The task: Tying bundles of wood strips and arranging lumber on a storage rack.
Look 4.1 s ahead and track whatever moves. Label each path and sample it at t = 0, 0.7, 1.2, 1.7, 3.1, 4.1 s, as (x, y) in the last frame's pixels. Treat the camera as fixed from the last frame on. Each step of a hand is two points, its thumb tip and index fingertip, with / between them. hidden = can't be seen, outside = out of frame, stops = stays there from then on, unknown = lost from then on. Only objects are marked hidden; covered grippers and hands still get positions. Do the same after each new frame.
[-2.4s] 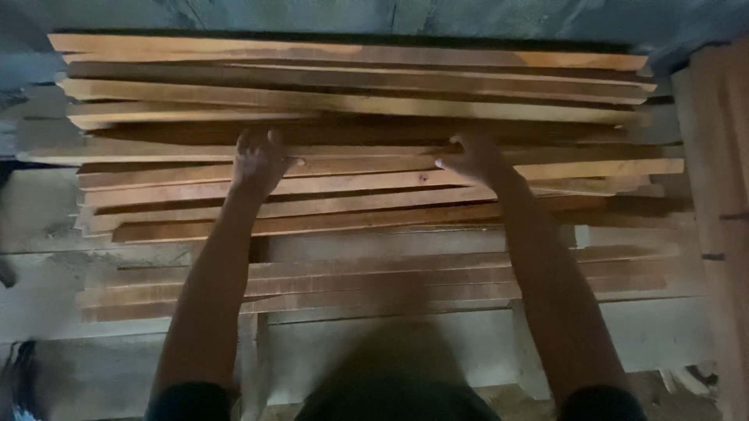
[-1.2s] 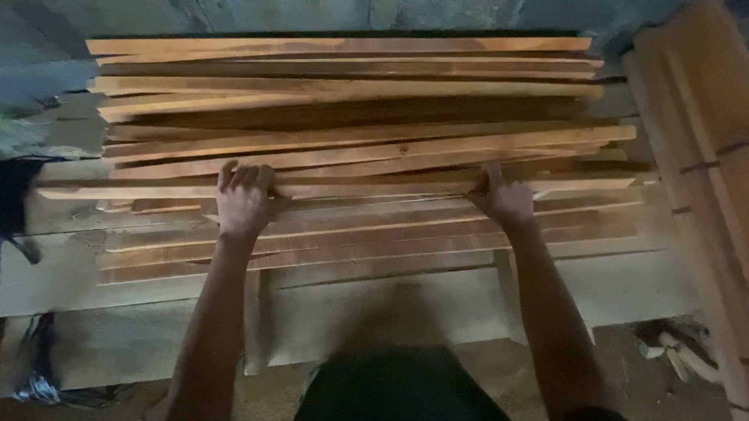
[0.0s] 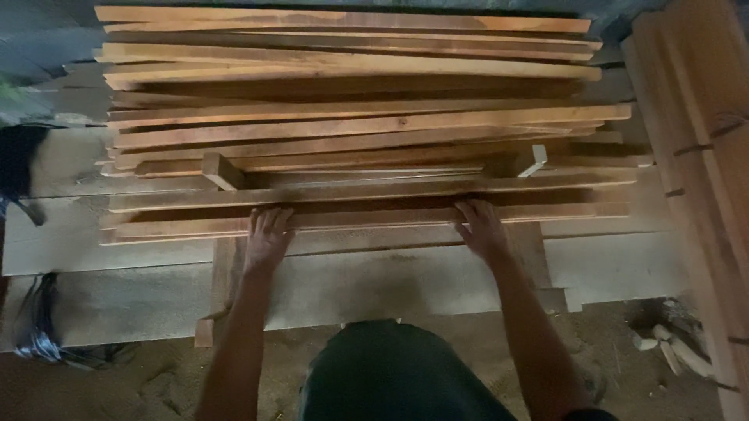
left hand: (294, 233)/(289, 212) (291, 218)/(285, 211) (302, 219)/(294, 198) (309, 220)/(309, 201) (313, 211)/(315, 207) (328, 222)/(320, 191)
right hand: (455, 223)/(457, 205) (457, 212)/(463, 198) (447, 211)/(456, 191) (438, 217)/(439, 193) (420, 209)/(417, 197) (409, 220)/(415, 185)

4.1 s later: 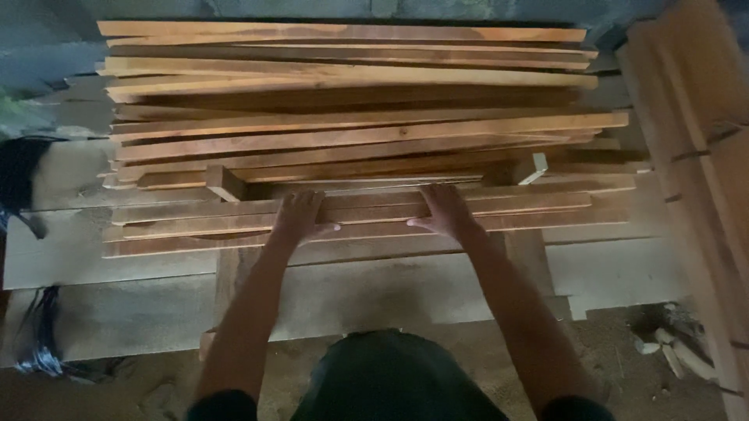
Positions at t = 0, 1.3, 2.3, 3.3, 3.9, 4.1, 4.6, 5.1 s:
long yellowish wood strip: (349, 72) (349, 72) (349, 72) (349, 72) (349, 72) (349, 72) (341, 73) (350, 102)
left hand: (329, 225)/(321, 194) (298, 195)/(282, 216) (294, 146)/(289, 139) (273, 123)/(269, 126) (283, 123)/(268, 110) (278, 128)/(267, 113) (278, 104)/(261, 63) (278, 86)/(265, 55)
right hand: (410, 222)/(416, 186) (434, 184)/(445, 201) (433, 135)/(437, 125) (427, 118)/(435, 118) (416, 108)/(425, 93) (419, 117)/(425, 95) (415, 98)/(427, 62) (426, 73)/(432, 46)

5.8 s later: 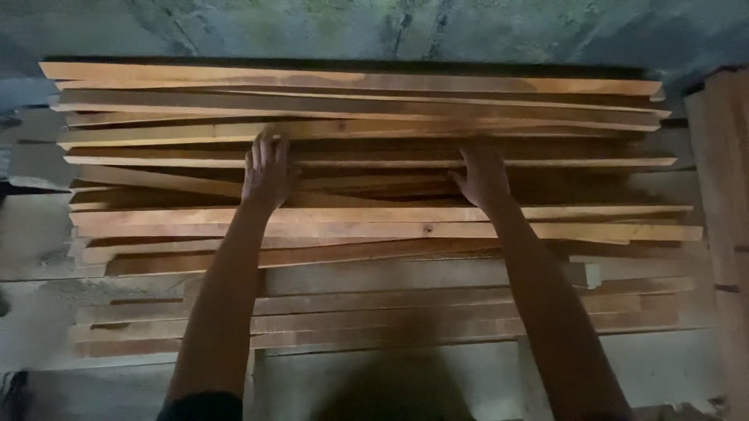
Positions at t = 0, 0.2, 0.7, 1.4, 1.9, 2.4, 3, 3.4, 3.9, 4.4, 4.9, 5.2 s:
long yellowish wood strip: (367, 159) (372, 168) (382, 174) (389, 267) (384, 314) (378, 326) (381, 334) (383, 325) (383, 316) (384, 344) (387, 318) (388, 325)
reddish-brown wood strip: (374, 336) (374, 336) (374, 336) (374, 336) (374, 336) (374, 336) (374, 336) (374, 336) (387, 331) (387, 367) (393, 420) (393, 420)
left hand: (298, 169)/(286, 135) (288, 177)/(288, 152) (288, 167)/(286, 160) (294, 289)/(282, 282) (309, 348)/(291, 339) (307, 353)/(296, 336) (312, 366)/(305, 347) (313, 354)/(298, 334) (313, 348)/(300, 309) (308, 369)/(300, 346) (306, 352)/(296, 335) (305, 352)/(299, 318)
right hand: (449, 171)/(459, 148) (457, 171)/(466, 154) (522, 176)/(527, 173) (514, 284)/(521, 272) (493, 334)/(512, 321) (476, 346)/(485, 326) (477, 352)/(485, 337) (479, 343)/(494, 321) (481, 342)/(496, 307) (491, 375)/(492, 344) (491, 350)/(500, 323) (494, 357)/(494, 329)

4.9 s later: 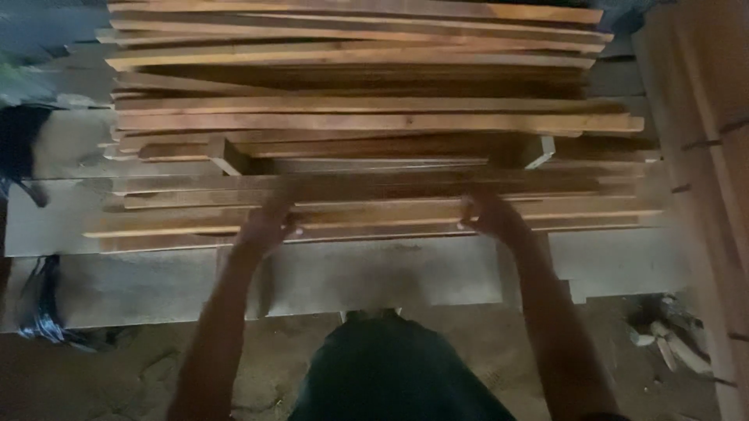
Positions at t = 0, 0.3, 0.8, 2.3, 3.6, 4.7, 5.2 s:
long yellowish wood strip: (372, 218) (374, 231) (370, 219) (346, 60) (369, 69) stops
reddish-brown wood strip: (370, 234) (370, 234) (370, 234) (370, 234) (367, 212) (373, 220) (373, 220)
left hand: (300, 222)/(292, 214) (300, 238)/(295, 214) (300, 226)/(293, 210) (267, 119)/(261, 100) (303, 219)/(302, 215) (320, 181)/(310, 162) (297, 134)/(289, 113)
right hand: (459, 222)/(467, 204) (463, 233)/(464, 214) (453, 217)/(457, 200) (478, 129)/(495, 112) (433, 215)/(440, 211) (436, 170)/(440, 157) (446, 123)/(450, 108)

